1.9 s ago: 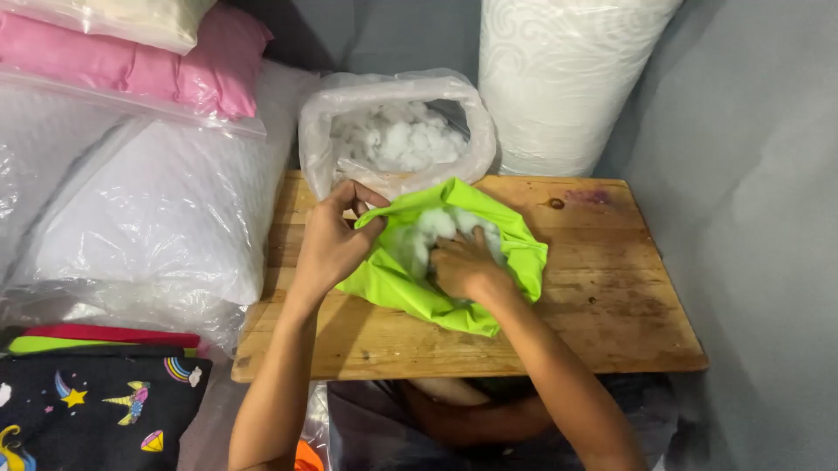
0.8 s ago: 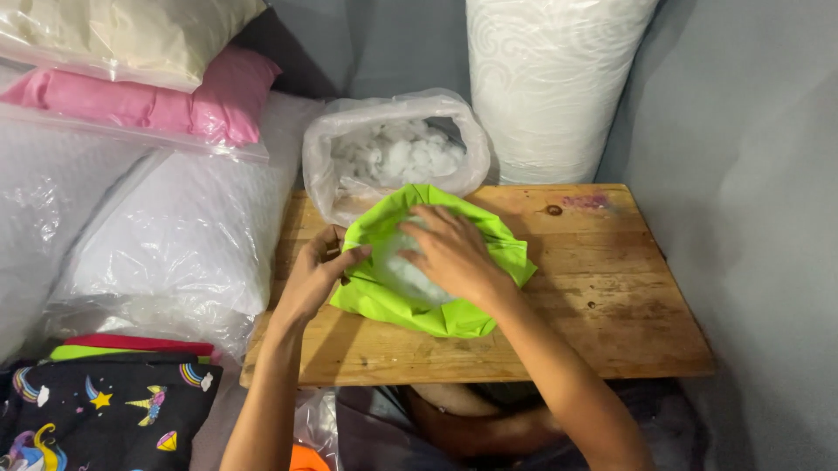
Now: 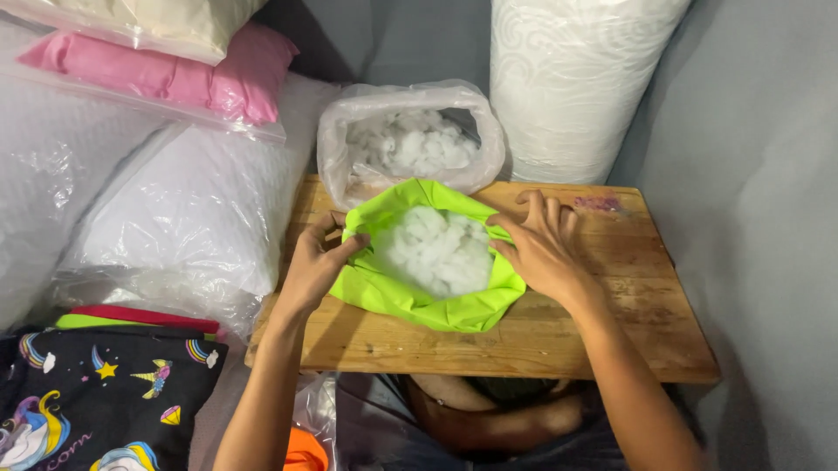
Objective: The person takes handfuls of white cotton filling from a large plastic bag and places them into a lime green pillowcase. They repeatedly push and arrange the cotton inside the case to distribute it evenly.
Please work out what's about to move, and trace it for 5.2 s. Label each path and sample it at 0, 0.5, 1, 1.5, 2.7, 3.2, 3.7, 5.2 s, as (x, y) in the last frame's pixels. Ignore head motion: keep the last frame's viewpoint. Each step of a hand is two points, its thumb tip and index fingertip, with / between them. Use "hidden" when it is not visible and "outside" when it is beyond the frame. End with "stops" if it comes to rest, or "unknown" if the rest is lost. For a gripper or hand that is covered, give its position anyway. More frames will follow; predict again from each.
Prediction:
lime green pillowcase: (429, 256) (431, 261) (430, 263) (439, 269) (438, 272) (436, 270) (424, 255) (452, 252)
left hand: (368, 238)/(363, 233) (354, 219)/(352, 233) (356, 219)/(343, 239) (410, 236)/(412, 227) (417, 238)/(414, 232) (386, 258)/(386, 257) (305, 431)/(302, 440) (426, 209)/(399, 200)
right hand: (495, 244)/(495, 225) (401, 257)/(404, 238) (420, 272)/(419, 271) (414, 272)/(416, 271) (413, 273)/(415, 271) (413, 269)/(416, 266) (460, 220)/(462, 203) (423, 263)/(411, 224)

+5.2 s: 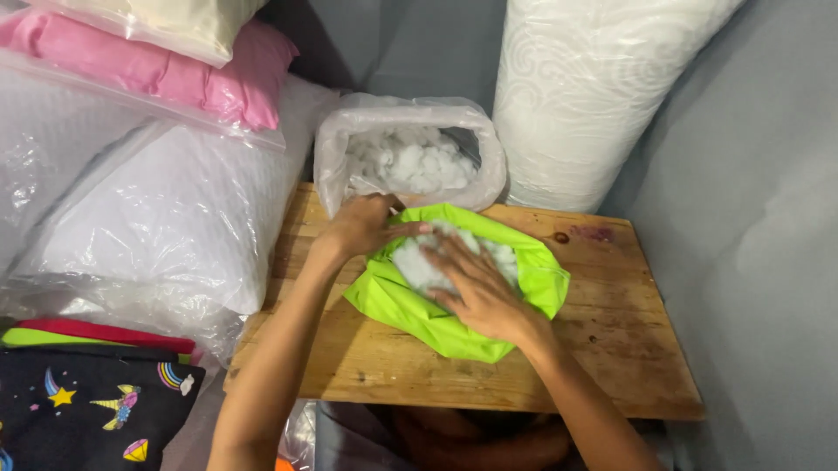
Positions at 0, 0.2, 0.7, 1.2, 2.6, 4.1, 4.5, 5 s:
lime green pillowcase: (458, 281) (455, 281) (447, 289) (443, 297) (442, 294) (443, 280) stops
handful of white cotton: hidden hidden hidden hidden (417, 169) (446, 265) (444, 263) (457, 266)
left hand: (436, 237)/(404, 222) (429, 209)/(422, 211) (425, 217)/(419, 219) (435, 227)/(434, 232) (426, 228)/(431, 235) (425, 205)/(417, 209) stops
right hand: (428, 292)/(418, 250) (442, 304)/(428, 286) (445, 283)/(436, 274) (403, 163)/(399, 150) (406, 180)/(398, 168) (459, 279)/(448, 226) (465, 270)/(453, 220) (504, 267)/(504, 238)

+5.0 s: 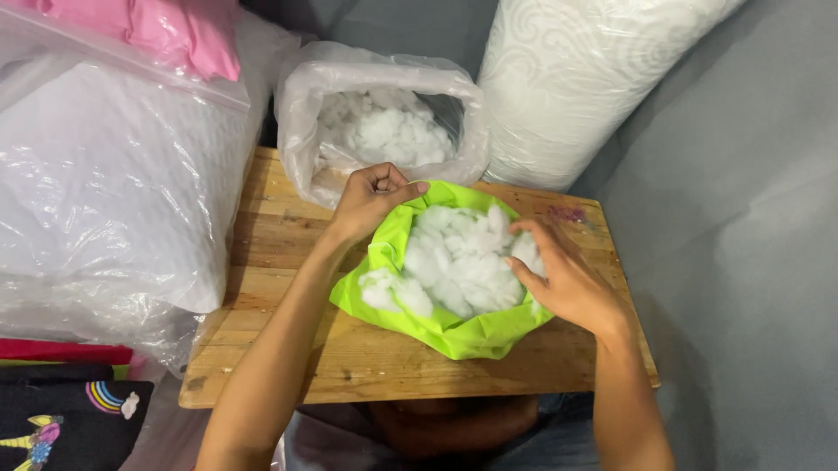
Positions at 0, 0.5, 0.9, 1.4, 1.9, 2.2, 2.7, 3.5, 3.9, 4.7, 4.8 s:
left hand: (426, 190)/(411, 194) (425, 190)/(411, 193) (424, 189)/(411, 193) (426, 192)/(412, 195) (431, 192)/(419, 199) (434, 184)/(420, 194) (434, 183)/(419, 195) (434, 188)/(420, 197) (435, 189)/(420, 197) (530, 281)/(536, 273) (506, 289)/(514, 286)
right hand: (513, 262)/(510, 229) (514, 257)/(508, 246) (424, 303)/(422, 271) (458, 243)/(452, 231) (442, 251)/(446, 234) (426, 273)/(407, 263) (466, 268)/(460, 254) (431, 244)/(433, 225) (505, 285)/(498, 266) (548, 273)/(551, 271) (566, 272)/(568, 270)

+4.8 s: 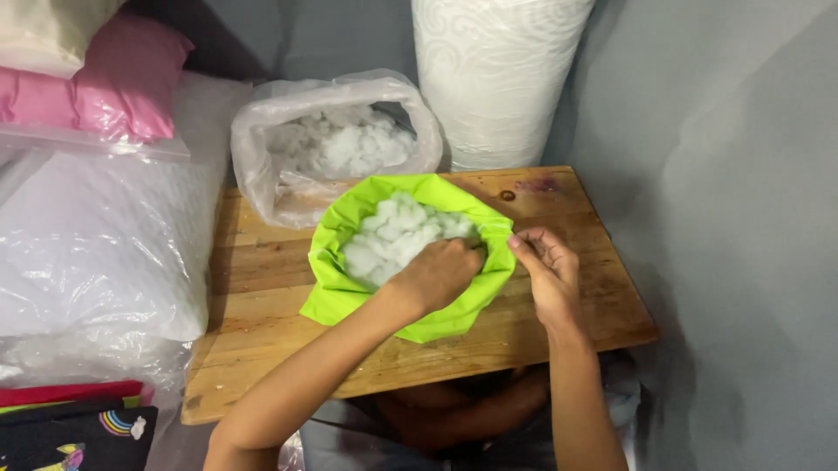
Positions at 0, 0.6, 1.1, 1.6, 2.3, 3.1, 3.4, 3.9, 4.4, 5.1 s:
lime green pillowcase: (409, 259) (410, 259) (421, 256) (416, 257) (416, 258) (415, 268) (422, 274) (431, 262) (421, 273) (429, 278)
left hand: (466, 269)/(475, 265) (449, 272)/(435, 256) (478, 278)/(468, 271) (479, 297)/(477, 293) (468, 254)/(468, 255) (461, 286)/(453, 291) (452, 262)/(449, 244) (352, 215)/(348, 237) (338, 250)/(326, 235) (328, 247)/(327, 253)
right hand: (511, 241)/(513, 238) (523, 252)/(520, 253) (547, 247)/(547, 251) (523, 249)/(525, 253) (525, 247)/(525, 253) (519, 252)/(520, 254) (526, 254)/(530, 248) (525, 215)/(526, 217) (530, 211)/(500, 227) (488, 212)/(492, 227)

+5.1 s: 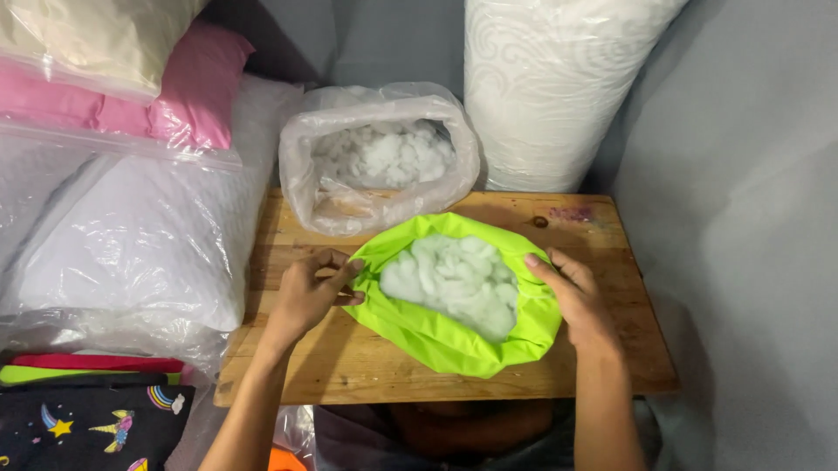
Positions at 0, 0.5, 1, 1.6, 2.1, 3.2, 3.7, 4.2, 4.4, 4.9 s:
lime green pillowcase: (452, 294) (444, 295) (441, 313) (436, 290) (436, 287) (437, 288) (438, 287) (438, 287) (438, 287) (434, 293)
left hand: (360, 266)/(359, 270) (339, 223)/(359, 229) (338, 270)/(352, 281) (374, 265)/(362, 277) (362, 262)/(343, 271) (356, 272)/(330, 255) unknown
right hand: (517, 252)/(520, 265) (557, 243)/(544, 240) (553, 278)/(539, 272) (534, 263)/(526, 262) (535, 267)/(553, 254) (446, 288)/(434, 258) (582, 283)/(591, 288) (574, 233)/(591, 237) (485, 169)/(493, 159) (411, 166)/(385, 139)

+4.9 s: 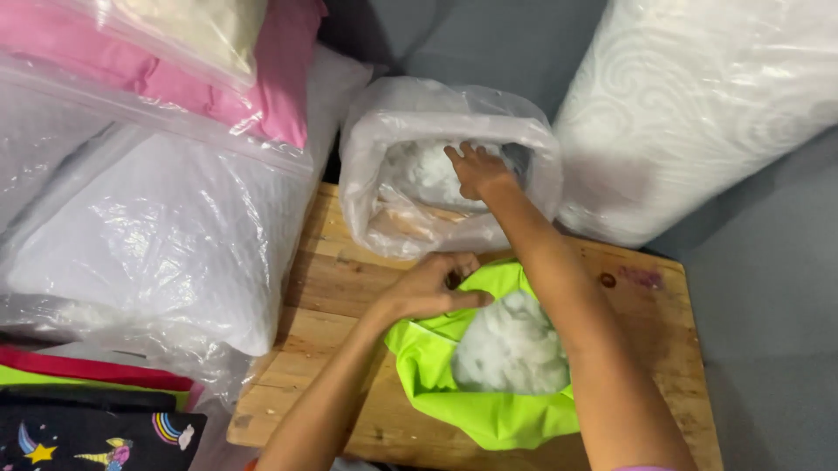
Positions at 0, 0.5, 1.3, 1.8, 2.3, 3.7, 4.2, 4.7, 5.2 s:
lime green pillowcase: (495, 356) (485, 343) (487, 339) (484, 335) (498, 337) (490, 341) (495, 346) (480, 333) (485, 323)
handful of white cotton: hidden hidden (481, 186) (466, 188) (466, 180) (472, 168) (538, 177) (506, 276) (490, 316)
left hand: (488, 302)/(476, 286) (472, 291)/(451, 283) (467, 288)/(458, 275) (464, 286)/(455, 273) (468, 282)/(458, 271) (462, 292)/(449, 273) (447, 310)/(436, 286) (459, 237)/(448, 233) (462, 237)/(450, 232)
right hand: (474, 188)/(450, 151) (439, 186)/(436, 163) (446, 167)/(466, 166) (454, 196)/(463, 161) (490, 174)/(475, 157) (463, 184)/(472, 170) (523, 146)/(530, 138) (523, 272)/(528, 248) (509, 353)/(500, 296)

